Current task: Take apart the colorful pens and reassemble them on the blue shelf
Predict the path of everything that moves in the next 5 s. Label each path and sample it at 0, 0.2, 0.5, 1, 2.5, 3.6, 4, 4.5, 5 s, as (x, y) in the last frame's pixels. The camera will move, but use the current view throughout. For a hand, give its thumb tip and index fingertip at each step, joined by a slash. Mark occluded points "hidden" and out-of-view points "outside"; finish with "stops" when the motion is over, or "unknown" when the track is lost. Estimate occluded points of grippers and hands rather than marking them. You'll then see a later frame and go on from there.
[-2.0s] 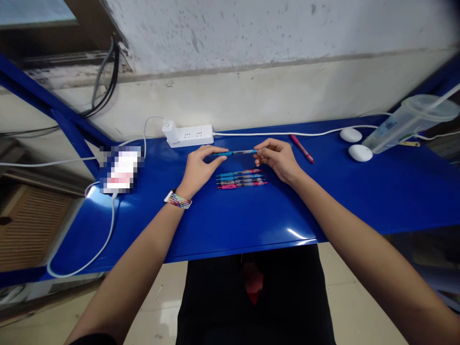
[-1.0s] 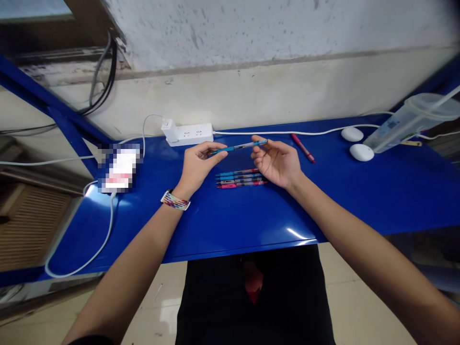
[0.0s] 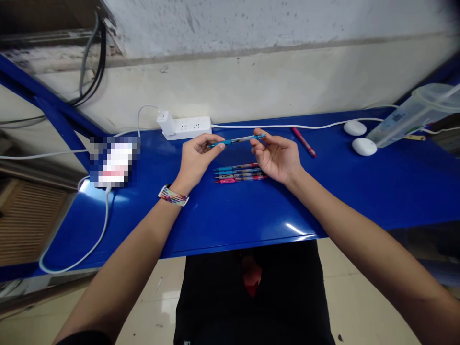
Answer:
blue gel pen: (237, 140) (238, 139) (236, 140) (241, 139) (240, 139) (239, 164) stops
left hand: (225, 146)/(224, 141) (224, 145)/(224, 141) (224, 146)/(224, 142) (228, 147)/(226, 143) (225, 147)/(223, 142) (227, 165)/(228, 165) (228, 160)/(231, 161) (229, 149)/(232, 153) (227, 149)/(232, 154)
right hand: (263, 134)/(253, 132) (264, 132)/(251, 130) (260, 133)/(251, 132) (266, 129)/(254, 131) (266, 127)/(250, 131) (254, 159)/(251, 164) (253, 156)/(250, 159) (253, 145)/(246, 146) (245, 155)/(240, 158)

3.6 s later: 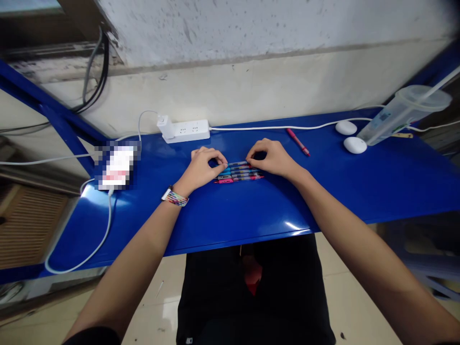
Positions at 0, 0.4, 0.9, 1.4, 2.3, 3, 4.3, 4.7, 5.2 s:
pink gel pen: (239, 179) (239, 179) (239, 179) (239, 179) (234, 184) (236, 175) (234, 141) stops
left hand: (225, 166)/(226, 165) (225, 161)/(228, 162) (226, 150)/(229, 154) (224, 150)/(229, 155) (216, 148)/(222, 152) (222, 146)/(226, 156) (217, 142)/(218, 148) (214, 138)/(214, 157) (214, 137)/(216, 156)
right hand: (250, 160)/(248, 164) (249, 156)/(247, 160) (249, 146)/(242, 147) (242, 156)/(237, 158) (233, 185)/(230, 183) (232, 177)/(237, 177) (248, 139)/(248, 141) (247, 139)/(248, 139) (248, 137)/(249, 136)

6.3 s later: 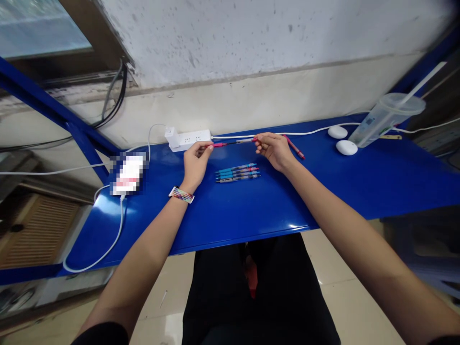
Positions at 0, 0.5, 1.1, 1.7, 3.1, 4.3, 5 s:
left hand: (213, 147)/(213, 145) (209, 142)/(212, 151) (207, 140)/(211, 152) (207, 138)/(211, 152) (222, 150)/(220, 141) (222, 149)/(222, 149) (222, 151)/(224, 148)

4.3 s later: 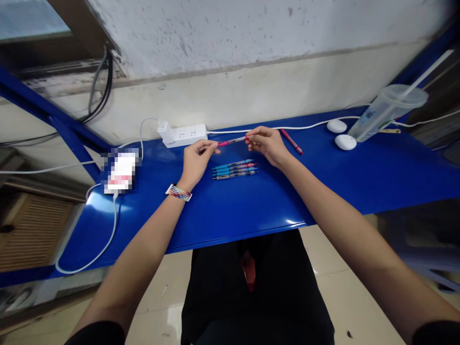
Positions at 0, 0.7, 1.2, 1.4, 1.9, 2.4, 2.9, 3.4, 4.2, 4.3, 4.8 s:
right hand: (248, 138)/(249, 137) (247, 138)/(249, 137) (248, 137)/(248, 137) (251, 131)/(240, 133) (249, 127)/(244, 131) (250, 127)/(242, 130) (252, 122)/(241, 130) (251, 127)/(244, 128) (252, 132)/(242, 127) stops

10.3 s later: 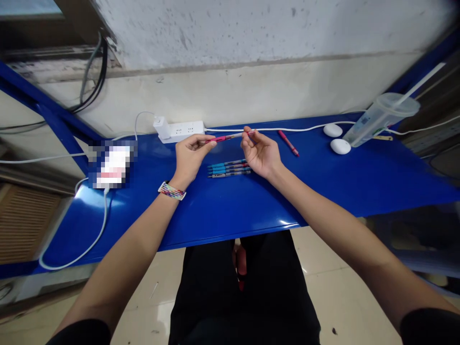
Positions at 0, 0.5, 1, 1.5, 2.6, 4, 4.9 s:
pink gel pen: (231, 136) (230, 147) (231, 161) (227, 160) stops
gray-black gel pen: (230, 174) (230, 174) (230, 174) (230, 174) (230, 174) (229, 178) (229, 147)
left hand: (217, 144)/(214, 139) (218, 153)/(216, 148) (221, 160)/(222, 160) (218, 151)/(222, 154) (221, 148)/(227, 156) (217, 140)/(222, 151) (220, 150)/(224, 147)
right hand: (252, 127)/(241, 129) (241, 146)/(240, 147) (244, 155)/(240, 157) (244, 146)/(238, 145) (237, 155)/(230, 156) (232, 177)/(229, 181) (246, 144)/(246, 146)

